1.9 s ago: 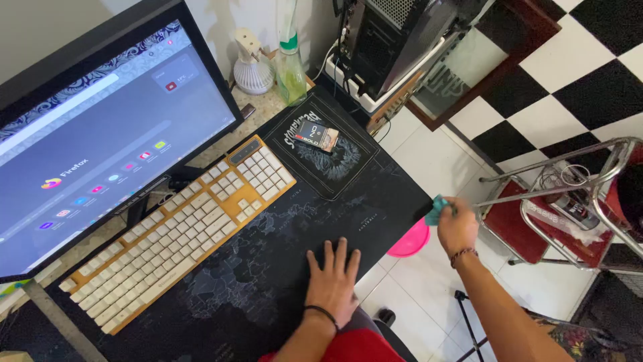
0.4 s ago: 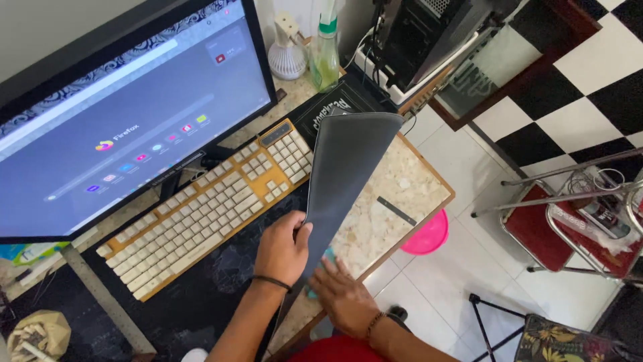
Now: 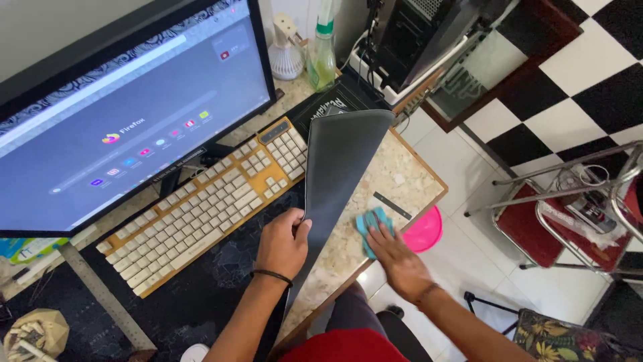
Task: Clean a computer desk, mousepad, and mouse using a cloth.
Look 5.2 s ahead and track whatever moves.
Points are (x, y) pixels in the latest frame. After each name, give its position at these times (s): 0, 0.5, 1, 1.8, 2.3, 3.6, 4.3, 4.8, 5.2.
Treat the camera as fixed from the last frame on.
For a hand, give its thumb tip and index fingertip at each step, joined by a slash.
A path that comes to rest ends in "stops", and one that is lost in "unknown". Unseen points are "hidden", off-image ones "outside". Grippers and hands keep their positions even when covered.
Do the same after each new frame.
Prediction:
teal cleaning cloth: (372, 226) (369, 229) (391, 154) (413, 133) (448, 167) (410, 133) (450, 143) (430, 167) (404, 137)
small dark metal blade: (393, 205) (393, 205) (393, 205) (393, 205) (393, 205) (393, 205) (393, 205) (404, 186) (394, 190)
left hand: (309, 221)/(302, 217) (310, 223)/(304, 219) (310, 224)/(305, 222) (304, 224)/(301, 223) (303, 224)/(295, 225) (317, 232)/(311, 233) (313, 227)/(306, 227) (310, 222)/(303, 224) (309, 228)/(303, 228)
right hand: (388, 262)/(368, 242) (403, 232)/(396, 231) (391, 182)/(382, 162) (414, 166)/(406, 142) (447, 197)/(444, 174) (411, 135)/(409, 133) (455, 158)/(451, 144) (419, 201)/(416, 179) (406, 142)/(409, 127)

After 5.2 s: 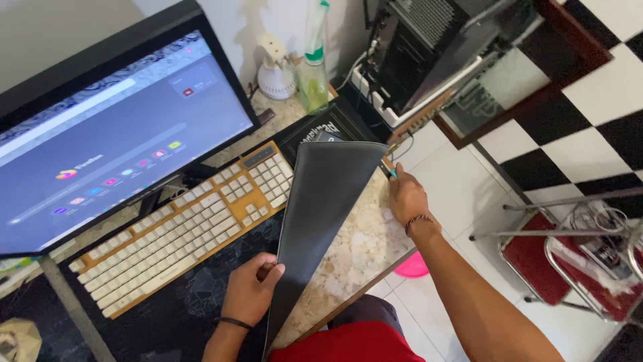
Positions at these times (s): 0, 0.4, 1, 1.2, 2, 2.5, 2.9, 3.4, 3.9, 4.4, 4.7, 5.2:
teal cleaning cloth: (393, 173) (400, 180) (394, 216) (390, 253) (397, 294) (307, 251) (246, 334) (200, 240) (163, 304) outside (176, 361) outside
large black world-map mousepad: (206, 284) (206, 286) (207, 290) (205, 287) (221, 287) (210, 285) stops
white computer mouse: outside outside outside outside outside outside outside (236, 307) (227, 301) stops
small dark metal blade: (376, 230) (361, 237) (361, 237) (361, 237) (361, 237) hidden hidden hidden hidden hidden hidden hidden
left hand: (282, 267)/(277, 265) (281, 268)/(276, 266) (281, 269)/(278, 267) (277, 266)/(273, 264) (317, 313)/(323, 304) outside/(197, 359) outside (249, 333)/(218, 305) outside outside outside outside
right hand: (393, 179)/(399, 163) (384, 209)/(383, 185) (404, 245)/(404, 219) (399, 283)/(397, 256) (440, 310)/(432, 300) (323, 256)/(321, 246) outside/(256, 359) (209, 251)/(201, 232) (183, 333)/(157, 317) outside (196, 352)/outside outside

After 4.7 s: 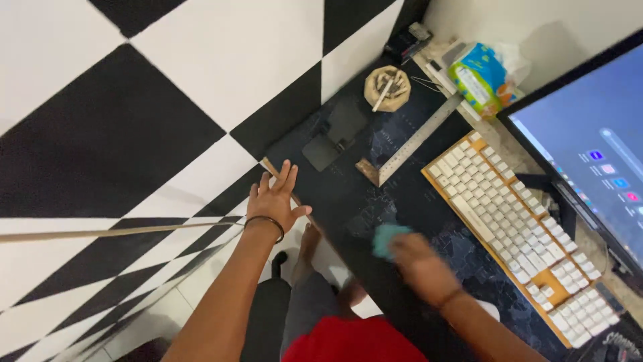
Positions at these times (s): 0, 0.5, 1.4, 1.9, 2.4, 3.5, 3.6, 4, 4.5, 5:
teal cleaning cloth: (390, 240) (314, 207) (354, 226) (366, 208) (301, 172) (308, 131) (313, 125) (285, 130) (301, 186) (373, 260)
left hand: (310, 210)/(294, 166) (303, 210)/(290, 157) (301, 209)/(295, 160) (303, 209)/(294, 161) (281, 209)/(284, 185) (263, 168)/(266, 149) (260, 181)/(259, 162) (261, 193)/(264, 180) (278, 211)/(283, 199) (320, 206)/(302, 198)
right hand: (402, 261)/(392, 249) (321, 223)/(312, 214) (367, 244)/(357, 232) (372, 230)/(365, 215) (308, 207)/(299, 174) (307, 153)/(306, 137) (309, 147)/(311, 129) (291, 145)/(287, 127) (312, 211)/(294, 188) (378, 286)/(365, 260)

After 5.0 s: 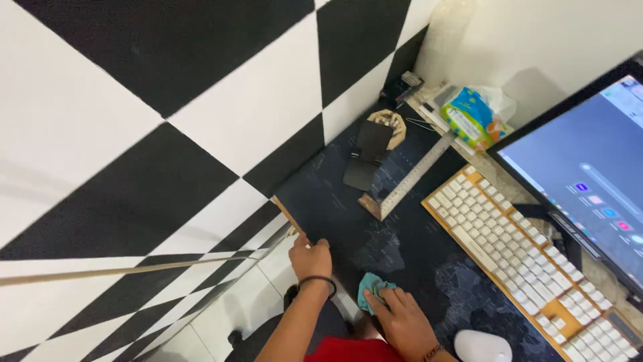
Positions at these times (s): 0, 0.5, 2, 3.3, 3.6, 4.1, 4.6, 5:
teal cleaning cloth: (374, 291) (376, 284) (320, 300) (284, 196) (321, 246) (314, 264) (307, 272) (305, 271)
large black world-map mousepad: (454, 282) (450, 280) (450, 282) (453, 270) (454, 277) (451, 278) (437, 288) (438, 287)
left hand: (322, 239)/(304, 231) (315, 230)/(294, 230) (335, 207)/(327, 208) (332, 189)/(324, 198) (323, 197)/(318, 206) (289, 210)/(279, 226) (287, 200)/(279, 217) (280, 200)/(271, 218)
right hand: (379, 316)/(366, 290) (380, 296)/(375, 285) (335, 314)/(326, 296) (302, 243)/(304, 235) (333, 289)/(330, 251) (323, 294)/(325, 263) (307, 291)/(310, 273) (304, 287)/(310, 271)

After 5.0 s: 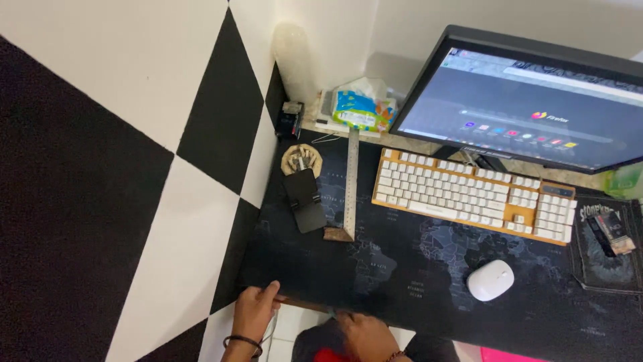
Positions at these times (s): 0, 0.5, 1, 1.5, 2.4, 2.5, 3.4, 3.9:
teal cleaning cloth: (338, 318) (336, 320) (334, 321) (318, 286) (435, 303) (457, 322) (630, 330) (567, 310)
left hand: (276, 282)/(279, 302) (273, 281)/(279, 300) (273, 288)/(278, 309) (257, 295)/(257, 304) (287, 283)/(255, 270) (289, 275)/(252, 267) (377, 302)/(343, 287) (402, 323)/(363, 307)
right hand: (347, 331)/(341, 313) (387, 346)/(385, 320) (360, 344)/(348, 321) (350, 322)/(329, 290) (452, 336)/(438, 314) (478, 355)/(464, 331) (616, 353)/(623, 333) (566, 326)/(562, 319)

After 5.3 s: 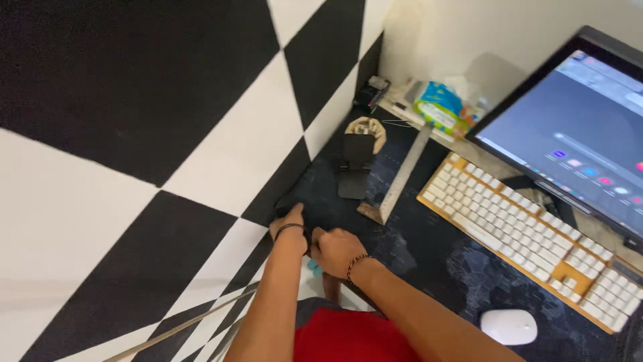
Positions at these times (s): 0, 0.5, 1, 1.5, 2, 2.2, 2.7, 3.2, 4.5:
teal cleaning cloth: (314, 266) hidden hidden hidden hidden (332, 277) outside outside outside
large black world-map mousepad: (469, 266) (466, 265) (466, 266) (465, 266) (465, 274) (460, 272) (445, 282) (437, 277) (446, 281)
left hand: (299, 204)/(284, 220) (280, 211)/(281, 227) (276, 222)/(273, 232) (268, 222)/(269, 232) (270, 227)/(265, 229) (264, 227)/(261, 229) unknown
right hand: (315, 248)/(318, 242) (308, 253)/(313, 242) (313, 265)/(311, 250) (301, 261)/(304, 250) (301, 264)/(304, 255) (335, 262)/(340, 259) outside outside outside

